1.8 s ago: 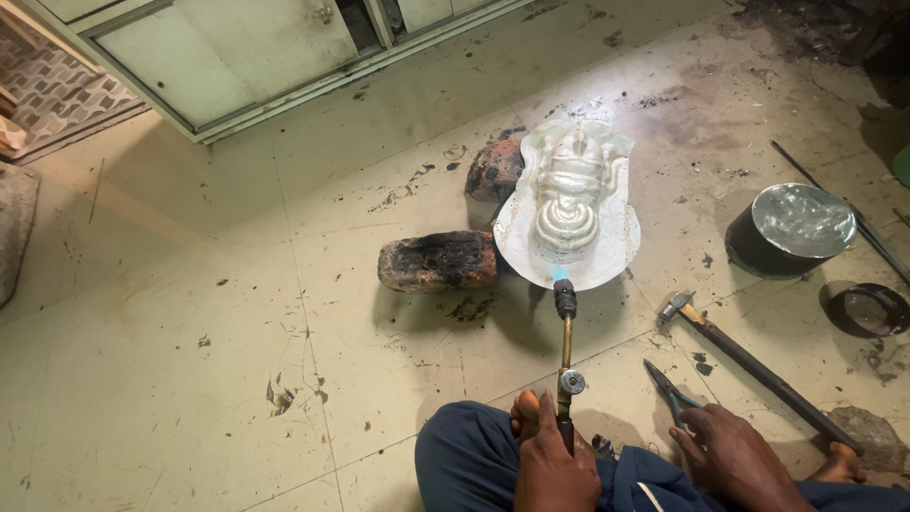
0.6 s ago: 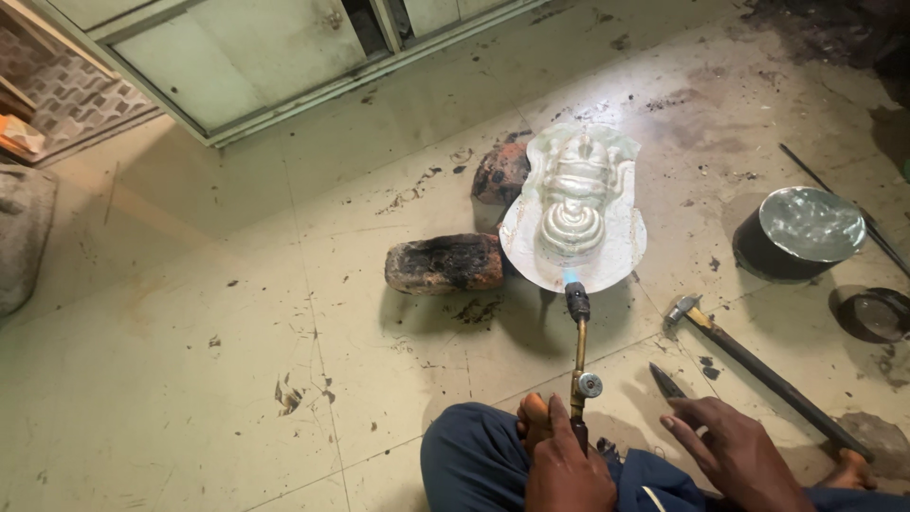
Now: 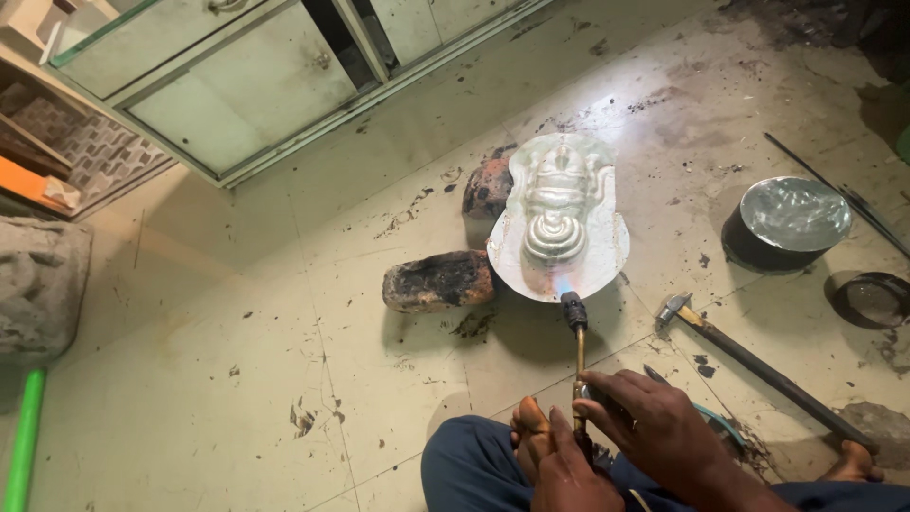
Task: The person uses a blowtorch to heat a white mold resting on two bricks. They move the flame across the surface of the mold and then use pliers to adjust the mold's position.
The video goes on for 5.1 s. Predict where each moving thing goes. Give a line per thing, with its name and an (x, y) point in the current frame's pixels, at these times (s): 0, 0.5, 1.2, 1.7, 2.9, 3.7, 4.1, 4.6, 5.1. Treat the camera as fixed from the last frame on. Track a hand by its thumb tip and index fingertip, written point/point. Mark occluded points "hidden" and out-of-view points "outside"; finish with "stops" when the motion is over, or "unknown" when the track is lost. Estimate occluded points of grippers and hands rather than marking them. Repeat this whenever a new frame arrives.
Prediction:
brass blowtorch: (580, 371) (590, 369) (621, 320) (629, 318) (613, 350) (607, 355) stops
teal-handled pliers: (692, 408) (689, 400) (685, 388) stops
left hand: (579, 449)/(549, 410) (594, 458)/(555, 408) (634, 392)/(580, 342) (641, 392)/(586, 342) (624, 429)/(570, 377) (619, 436)/(564, 386) stops
right hand: (583, 411)/(586, 378) (643, 394)/(645, 355) (705, 445)/(703, 412) (700, 416)/(705, 415) (696, 414)/(699, 415) (696, 423)/(701, 416) stops

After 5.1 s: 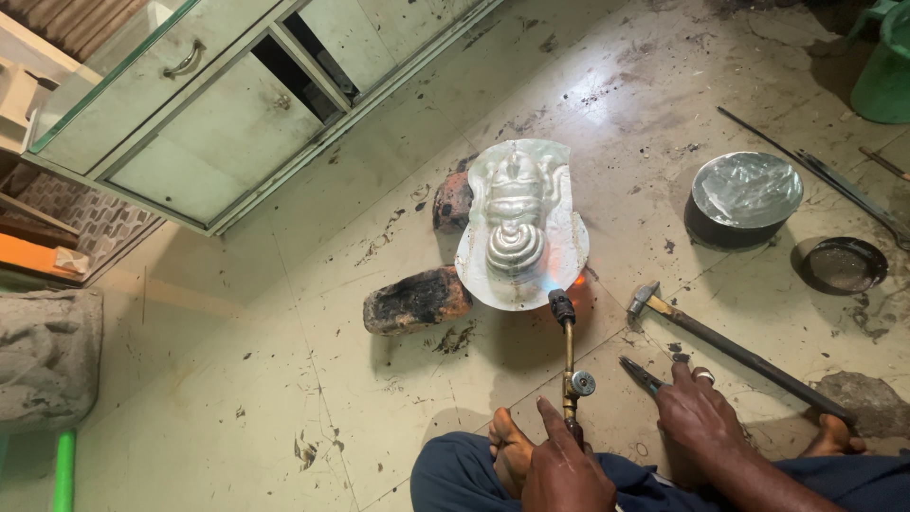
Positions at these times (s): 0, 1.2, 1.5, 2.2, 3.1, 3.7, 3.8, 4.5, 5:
brass blowtorch: (569, 368) (571, 369) (585, 370) (560, 386) (545, 393) (518, 388) (506, 386) (428, 391) (537, 370)
teal-handled pliers: (653, 384) (653, 383) (653, 384) (651, 387) (597, 361) (558, 323) (565, 317) (588, 271) (621, 252)
silvery-white face mold: (519, 225) (519, 225) (519, 225) (519, 225) (519, 225) (509, 230) (511, 227) (459, 264) (484, 240)
left hand: (585, 450)/(533, 402) (584, 448)/(535, 403) (597, 451)/(544, 403) (575, 470)/(533, 424) (558, 473)/(522, 427) (535, 468)/(500, 421) (524, 468)/(487, 423) (459, 466)/(419, 419) (544, 450)/(517, 404)
right hand: (667, 420)/(675, 410) (670, 422)/(674, 412) (666, 425)/(674, 413) (670, 421)/(670, 418) (606, 369)/(609, 383) (557, 329)/(557, 351) (568, 322)/(570, 347) (592, 270)/(606, 289) (630, 250)/(635, 272)

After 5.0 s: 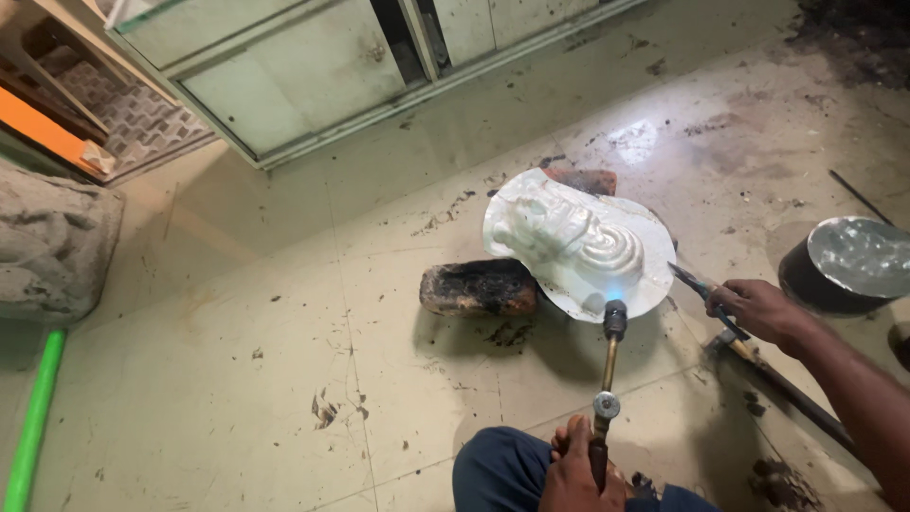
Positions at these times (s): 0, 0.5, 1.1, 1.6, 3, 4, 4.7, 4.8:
brass blowtorch: (607, 387) (553, 369) (640, 389) (650, 382) (661, 379) stops
teal-handled pliers: (704, 290) (750, 428) (732, 430) stops
left hand: (604, 470)/(577, 418) (564, 450)/(551, 414) (656, 476)/(604, 418) (668, 468)/(614, 410) (679, 462)/(617, 409) stops
right hand: (716, 290)/(712, 314) (781, 432)/(768, 456) (747, 431)/(744, 452) (740, 432)/(741, 456) stops

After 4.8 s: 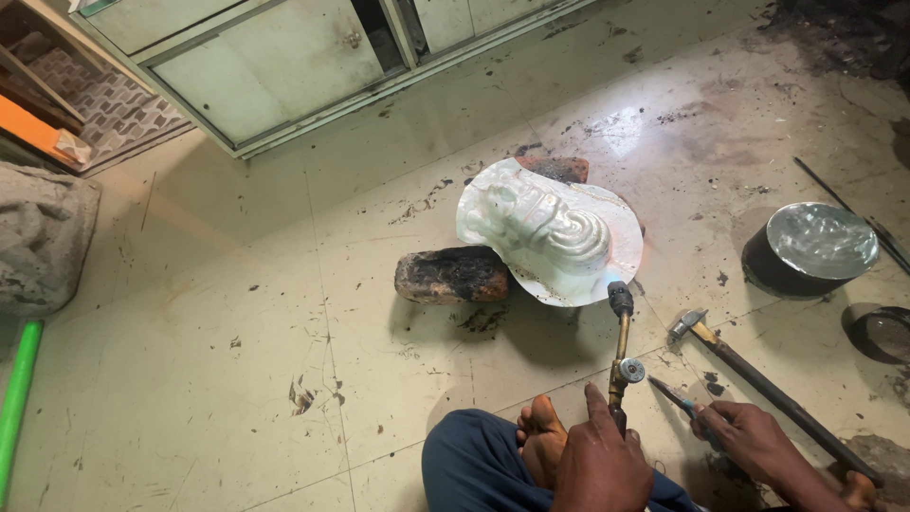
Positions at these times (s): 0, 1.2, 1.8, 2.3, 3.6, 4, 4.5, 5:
brass blowtorch: (621, 358) (617, 359) (618, 359) (617, 359) (610, 363) (594, 369) (544, 367) (544, 372)
left hand: (635, 436)/(579, 390) (632, 436)/(577, 390) (632, 435)/(576, 389) (631, 436)/(575, 389) (623, 444)/(571, 395) (606, 448)/(563, 397) (554, 435)/(531, 392) (552, 444)/(524, 396)

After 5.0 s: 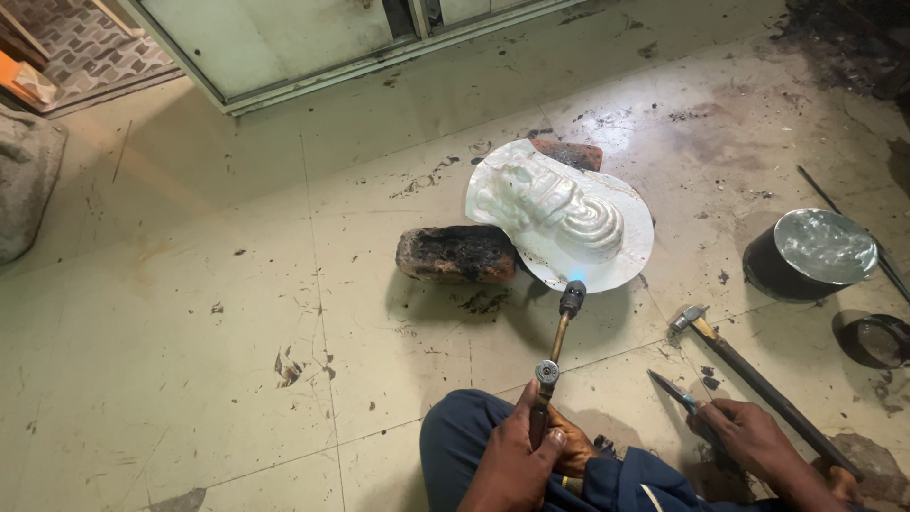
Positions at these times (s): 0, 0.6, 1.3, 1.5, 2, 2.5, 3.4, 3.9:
brass blowtorch: (552, 360) (547, 356) (510, 328) (519, 329) (564, 352) (554, 344) (582, 361) (581, 361)
left hand: (558, 432)/(529, 383) (552, 428)/(524, 381) (528, 386)/(521, 385) (536, 392)/(521, 381) (573, 423)/(546, 381) (565, 415)/(542, 378) (593, 433)/(558, 391) (592, 434)/(559, 392)

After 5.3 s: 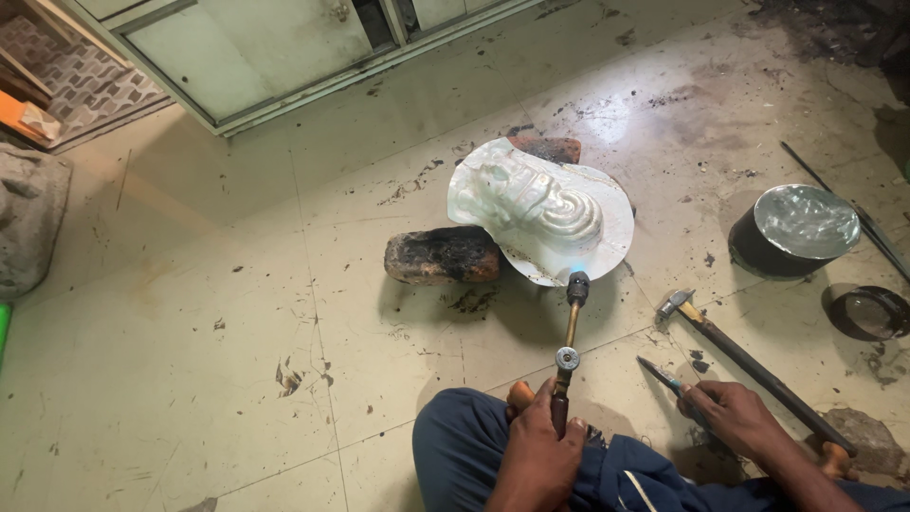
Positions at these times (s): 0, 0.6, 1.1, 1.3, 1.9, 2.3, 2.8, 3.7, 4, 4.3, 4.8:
brass blowtorch: (569, 348) (576, 325) (569, 332) (566, 332) (563, 337) (569, 317) (567, 340) (573, 352) (565, 355) (549, 352) (531, 321)
teal-handled pliers: (677, 387) (673, 352) (645, 286) (626, 308) (616, 361) (625, 384) stops
silvery-white face mold: (540, 212) (540, 212) (543, 215) (540, 221) (547, 230) stops
left hand: (580, 419)/(549, 377) (592, 401)/(552, 355) (583, 411)/(549, 365) (579, 410)/(543, 364) (577, 415)/(539, 374) (588, 384)/(543, 350) (581, 416)/(543, 374) (582, 432)/(545, 383) (577, 435)/(541, 387) (563, 433)/(537, 391) (551, 387)/(539, 386)
right hand: (686, 388)/(687, 412) (686, 360)/(683, 372) (654, 291)/(657, 310) (632, 322)/(631, 340) (616, 371)/(622, 385) (629, 394)/(635, 413) (627, 388)/(629, 400) (626, 387)/(626, 405) (629, 386)/(628, 405) (629, 388)/(628, 403) (631, 390)/(630, 411)

